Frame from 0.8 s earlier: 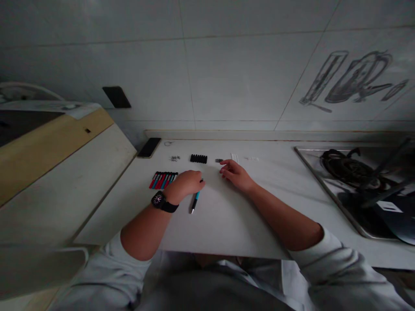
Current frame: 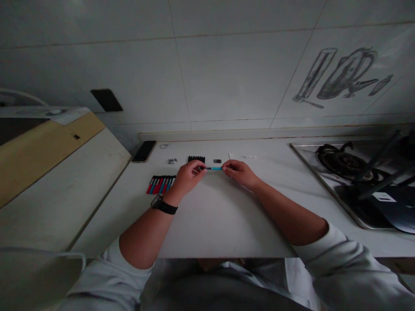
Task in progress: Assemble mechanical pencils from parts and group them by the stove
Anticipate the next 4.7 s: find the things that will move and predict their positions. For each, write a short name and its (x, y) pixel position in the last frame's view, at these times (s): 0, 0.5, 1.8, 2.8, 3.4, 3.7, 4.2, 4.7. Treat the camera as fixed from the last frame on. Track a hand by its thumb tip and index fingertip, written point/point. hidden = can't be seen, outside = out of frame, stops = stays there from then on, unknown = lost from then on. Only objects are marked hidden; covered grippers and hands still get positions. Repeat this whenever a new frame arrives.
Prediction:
turquoise pen barrel with black clicker: (214, 168) (213, 166) (211, 168) (212, 168) (199, 172) (194, 172) (173, 180) (174, 185)
left hand: (205, 170)/(205, 167) (203, 168)/(203, 167) (202, 168)/(203, 167) (203, 169)/(204, 167) (196, 169)/(197, 168) (190, 166)/(191, 162) (180, 169)/(180, 169) (187, 177)/(185, 176)
right hand: (223, 169)/(223, 170) (223, 167)/(224, 165) (222, 170)/(223, 172) (223, 171)/(223, 173) (229, 175)/(226, 176) stops

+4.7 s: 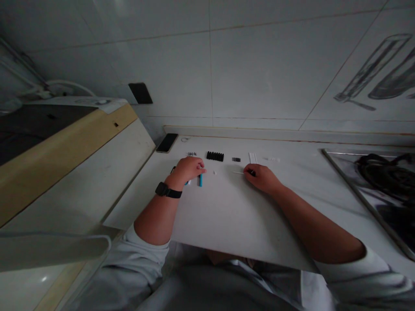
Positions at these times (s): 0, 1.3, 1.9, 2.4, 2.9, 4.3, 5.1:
black pen grip section: (251, 173) (241, 173) (229, 172) (224, 171) (224, 172) (225, 172) (213, 159)
thin white refill: (240, 173) (243, 164) (247, 163) (255, 157) (262, 158) (258, 161) (258, 161)
left hand: (204, 171)/(202, 170) (237, 178)/(233, 173) (230, 175)/(233, 169) (228, 173)/(227, 173) (228, 174)/(228, 174) (230, 173)/(230, 173) (219, 160)/(218, 155)
right hand: (246, 174)/(244, 175) (242, 169)/(243, 170) (244, 166)/(246, 166) (252, 159)/(253, 160) (261, 161)/(261, 158) (235, 170)/(235, 171) (245, 156)/(243, 157)

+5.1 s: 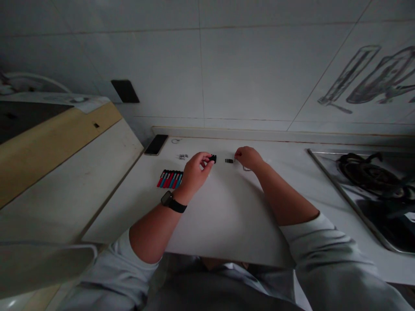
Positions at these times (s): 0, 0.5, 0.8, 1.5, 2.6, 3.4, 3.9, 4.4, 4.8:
black pen grip section: (206, 162) (203, 160) hidden hidden hidden (218, 170) (224, 170) (225, 176) (228, 175)
left hand: (211, 162)/(210, 157) (209, 161)/(208, 156) (207, 158)/(205, 153) (201, 153)/(197, 148) (209, 159)/(207, 154) (220, 168)/(217, 161) (226, 176)/(225, 169) (223, 178)/(225, 177) (224, 173)/(223, 179)
right hand: (237, 157)/(235, 158) (236, 159)/(235, 160) (235, 156)/(234, 157) (220, 168)/(217, 169) (275, 161)/(274, 160) (232, 176)/(231, 176) (229, 174)/(230, 182) (230, 175)/(233, 183) (232, 171)/(233, 184)

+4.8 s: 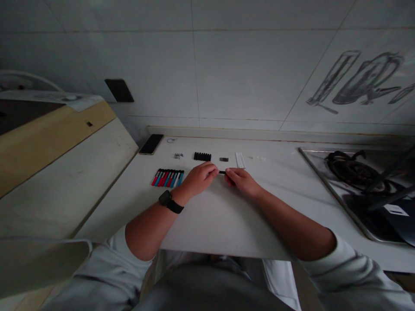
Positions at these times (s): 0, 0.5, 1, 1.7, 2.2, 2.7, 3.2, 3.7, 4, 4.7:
silver cone pen tip: hidden hidden hidden (202, 163) (182, 155) hidden hidden hidden hidden hidden
left hand: (218, 171)/(217, 177) (217, 170)/(216, 176) (217, 171)/(216, 176) (208, 163)/(209, 164) (179, 155)/(183, 156) (180, 158)/(183, 159) (180, 157)/(183, 160) (181, 156)/(185, 158) (180, 157)/(183, 159) (219, 183)/(233, 174)
right hand: (225, 169)/(227, 181) (222, 172)/(224, 176) (221, 176)/(223, 179) (223, 177)/(225, 175) (223, 180)/(223, 177) stops

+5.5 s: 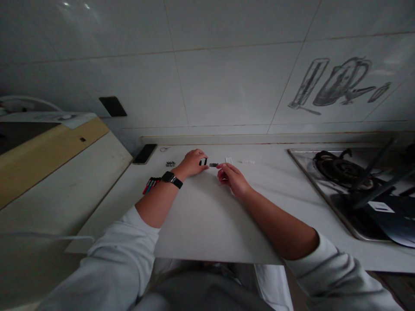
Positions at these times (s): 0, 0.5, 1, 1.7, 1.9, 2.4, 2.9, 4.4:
left hand: (207, 167)/(208, 159) (205, 169)/(205, 162) (205, 169)/(205, 160) (209, 168)/(212, 165) (211, 183)/(213, 181) (207, 189)/(209, 191) (208, 189)/(210, 191) (162, 156)/(159, 146)
right hand: (222, 164)/(218, 169) (220, 165)/(217, 170) (217, 170)/(216, 172) (216, 171)/(217, 173) (213, 177)/(214, 179) (217, 182)/(214, 183) stops

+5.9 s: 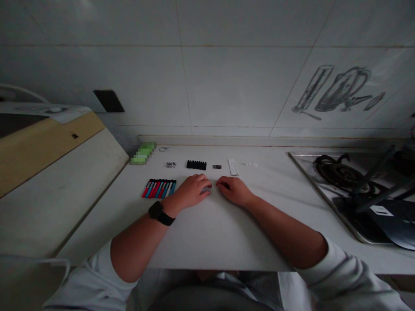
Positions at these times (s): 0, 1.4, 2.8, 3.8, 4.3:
turquoise pen barrel with black clicker: (172, 187) hidden (217, 173) (211, 174) (214, 177)
left hand: (211, 192)/(211, 189) (185, 190)/(184, 188) (219, 178)/(216, 175) (214, 178)/(213, 175) (215, 181)/(214, 179)
right hand: (221, 187)/(217, 188) (220, 187)/(216, 188) (219, 182)/(217, 181) (264, 157)/(263, 154) (259, 166)/(257, 163)

